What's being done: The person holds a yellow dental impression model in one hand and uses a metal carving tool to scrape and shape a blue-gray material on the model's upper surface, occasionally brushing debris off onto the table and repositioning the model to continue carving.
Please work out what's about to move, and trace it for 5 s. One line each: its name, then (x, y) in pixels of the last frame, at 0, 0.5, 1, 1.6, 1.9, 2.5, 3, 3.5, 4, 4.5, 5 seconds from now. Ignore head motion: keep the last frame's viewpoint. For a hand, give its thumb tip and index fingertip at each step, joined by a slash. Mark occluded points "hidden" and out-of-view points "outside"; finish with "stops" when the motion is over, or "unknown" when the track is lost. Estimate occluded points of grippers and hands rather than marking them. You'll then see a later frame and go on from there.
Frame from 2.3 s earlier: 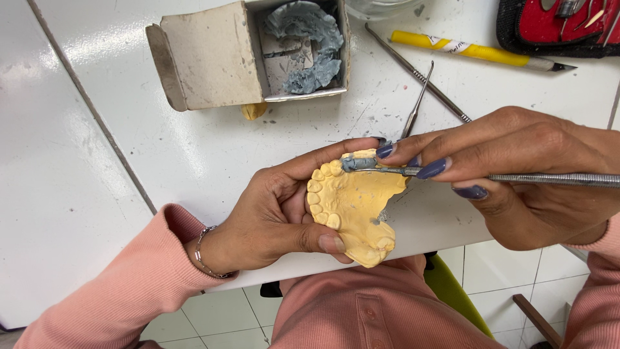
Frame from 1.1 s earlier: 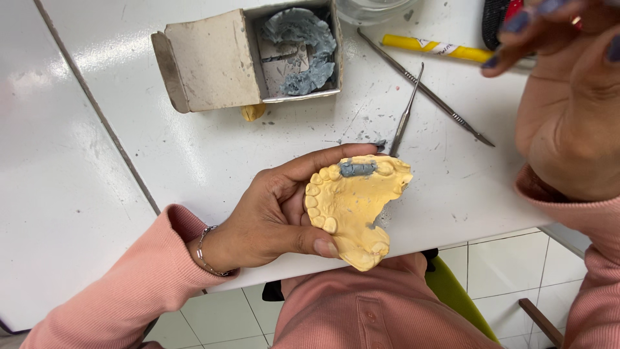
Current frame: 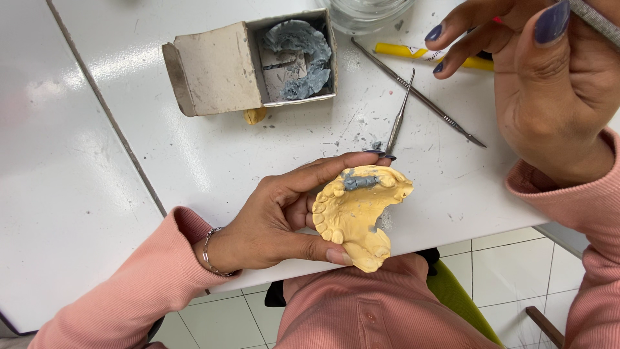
yellow dental model: (356, 215) (350, 252) (341, 268) (343, 251) (348, 246) (355, 226) (343, 200) stops
metal carving tool: (591, 17) (560, 32) (459, 59) (486, 56) (567, 19) (552, 101) (484, 140) (479, 145) stops
left hand: (343, 258)/(370, 156) (331, 294)/(373, 200) (323, 301)/(371, 225) (327, 281)/(371, 208) (336, 283)/(375, 200) (336, 252)/(374, 171) (319, 220)/(359, 149) stops
right hand: (492, 49)/(478, 55) (523, 42)/(496, 53) (433, 76)/(425, 90) (471, 62)/(453, 76) (515, 49)/(479, 51) (525, 107)/(488, 88) (475, 148)/(446, 133) (469, 158)/(443, 142) (468, 156)/(442, 140) stops

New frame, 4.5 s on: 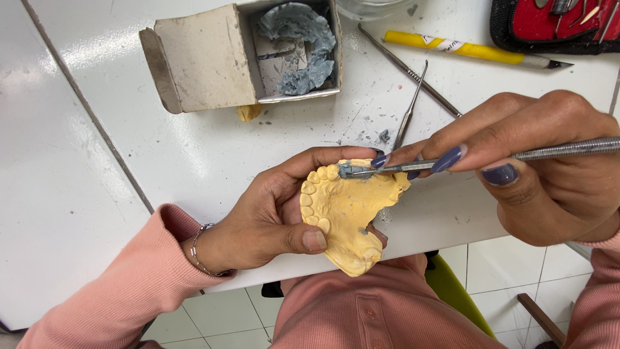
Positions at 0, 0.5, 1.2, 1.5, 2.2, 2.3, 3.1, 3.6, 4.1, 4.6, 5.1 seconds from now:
yellow dental model: (347, 213) (347, 213) (348, 215) (355, 226) (365, 243) (366, 244) (364, 248) (366, 279) (366, 286) (358, 275) (348, 246)
metal carving tool: (504, 157) (504, 156) (557, 91) (582, 67) outside outside outside outside (486, 62) (569, 32) (547, 67)
left hand: (323, 237)/(367, 154) (324, 240)/(367, 155) (317, 238)/(370, 159) (333, 260)/(376, 164) (342, 295)/(387, 182) (342, 295)/(388, 184) (339, 295)/(388, 189) (336, 322)/(398, 233) (335, 328)/(402, 244) (324, 317)/(384, 223) (314, 287)/(376, 182)
right hand: (489, 170)/(461, 149) (493, 168)/(462, 146) (603, 106)/(522, 114) (605, 61)/(537, 80) (586, 44)/(525, 70) (587, 42)/(526, 68) (575, 31)/(522, 62) (600, 32)/(536, 69) (490, 42)/(465, 65) (572, 31)/(525, 59) (570, 41)/(539, 40)

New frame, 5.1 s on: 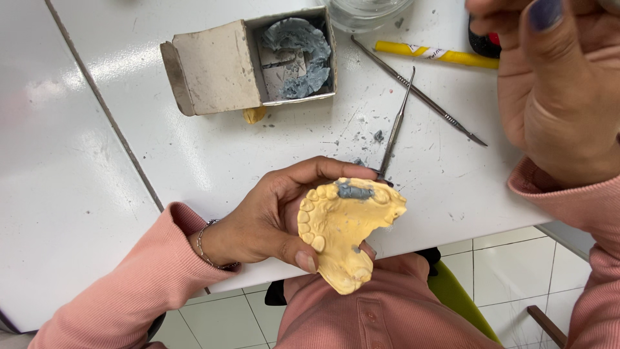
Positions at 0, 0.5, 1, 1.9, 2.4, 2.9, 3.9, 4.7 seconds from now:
yellow dental model: (344, 231) (342, 218) (344, 216) (344, 211) (359, 225) (355, 219) (350, 211) (352, 212)
metal carving tool: (512, 66) (490, 99) (509, 117) (468, 172) (502, 156) (487, 188) (466, 174) (470, 173)
left hand: (313, 264)/(370, 175) (315, 247)/(365, 163) (317, 249)/(365, 161) (323, 244)/(364, 157) (336, 271)/(379, 176) (336, 251)/(374, 163) (328, 236)/(366, 157) (332, 238)/(368, 157)
right hand: (532, 44)/(508, 45) (534, 105)/(497, 87) (541, 130)/(492, 106) (481, 182)/(465, 156) (479, 172)/(463, 158) (504, 195)/(481, 179) (475, 180)/(456, 160) (478, 181)/(463, 157)

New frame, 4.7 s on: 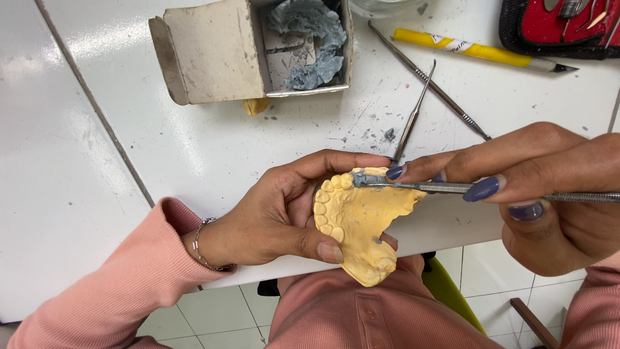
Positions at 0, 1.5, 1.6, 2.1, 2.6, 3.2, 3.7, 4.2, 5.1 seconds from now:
yellow dental model: (361, 222) (362, 220) (362, 220) (363, 223) (364, 223) (362, 222) (363, 222) (362, 223) (368, 237)
metal carving tool: (504, 191) (510, 192) (510, 192) (514, 194) (516, 196) (512, 195) (512, 196) (512, 193) outside
left hand: (340, 252)/(379, 160) (343, 254)/(380, 163) (343, 254)/(381, 162) (344, 257)/(383, 163) (345, 258)/(383, 163) (342, 257)/(381, 162) (341, 258)/(381, 162) (342, 257)/(382, 164) (345, 278)/(390, 175)
right hand: (511, 200)/(496, 173) (517, 194)/(501, 174) (518, 194)/(503, 174) (523, 193)/(508, 176) (522, 196)/(509, 178) (516, 191)/(500, 175) (518, 198)/(501, 180) (525, 190)/(512, 170) (577, 47)/(560, 5)

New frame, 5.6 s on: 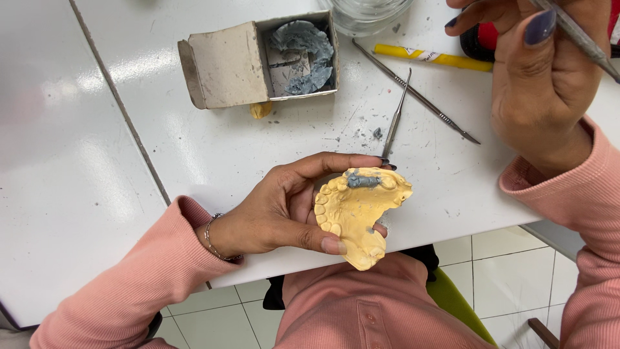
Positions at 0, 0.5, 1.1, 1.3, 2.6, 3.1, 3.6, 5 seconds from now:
yellow dental model: (357, 215) (357, 216) (359, 225) (361, 242) (361, 241) (362, 246) (361, 248) (350, 210)
metal carving tool: (569, 26) (568, 28) (548, 32) (471, 60) (564, 13) (570, 9) (568, 4) (481, 139)
left hand: (339, 249)/(375, 161) (338, 249)/(375, 162) (338, 257)/(381, 175) (338, 272)/(386, 192) (338, 274)/(386, 193) (338, 281)/(394, 203) (336, 285)/(394, 208) (323, 231)/(370, 158)
right hand: (523, 30)/outside (517, 39)/(498, 25) (555, 34)/(516, 46) (509, 36)/(482, 59) (533, 34)/(501, 43) (522, 38)/(495, 39) (514, 41)/(491, 35) (453, 150)/(437, 137)

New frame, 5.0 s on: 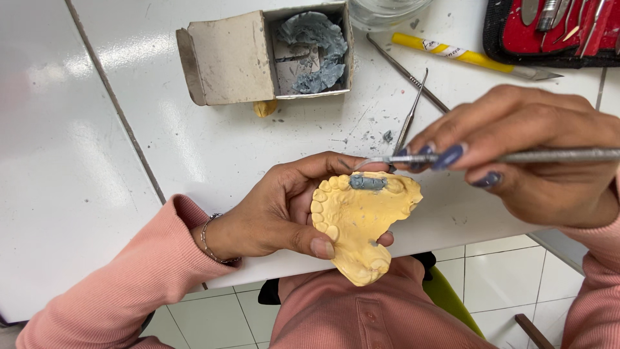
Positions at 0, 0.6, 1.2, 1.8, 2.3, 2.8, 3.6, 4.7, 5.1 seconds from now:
yellow dental model: (359, 224) (363, 218) (363, 220) (363, 219) (364, 219) (364, 221) (366, 231) (371, 242) (368, 239)
metal carving tool: (509, 157) (500, 170) (490, 180) (488, 180) (489, 178) (489, 179) (555, 26) (609, 23) (611, 20)
left hand: (331, 248)/(381, 167) (340, 251)/(380, 164) (344, 248)/(378, 164) (343, 247)/(378, 163) (343, 248)/(378, 164) (343, 249)/(378, 165) (342, 264)/(385, 173) (345, 277)/(390, 185) (342, 268)/(386, 185)
right hand: (477, 168)/(458, 151) (500, 178)/(458, 176) (486, 191)/(449, 189) (479, 188)/(447, 189) (481, 189)/(446, 183) (481, 188)/(448, 186) (542, 96)/(497, 95) (538, 58)/(496, 62) (541, 55)/(498, 59)

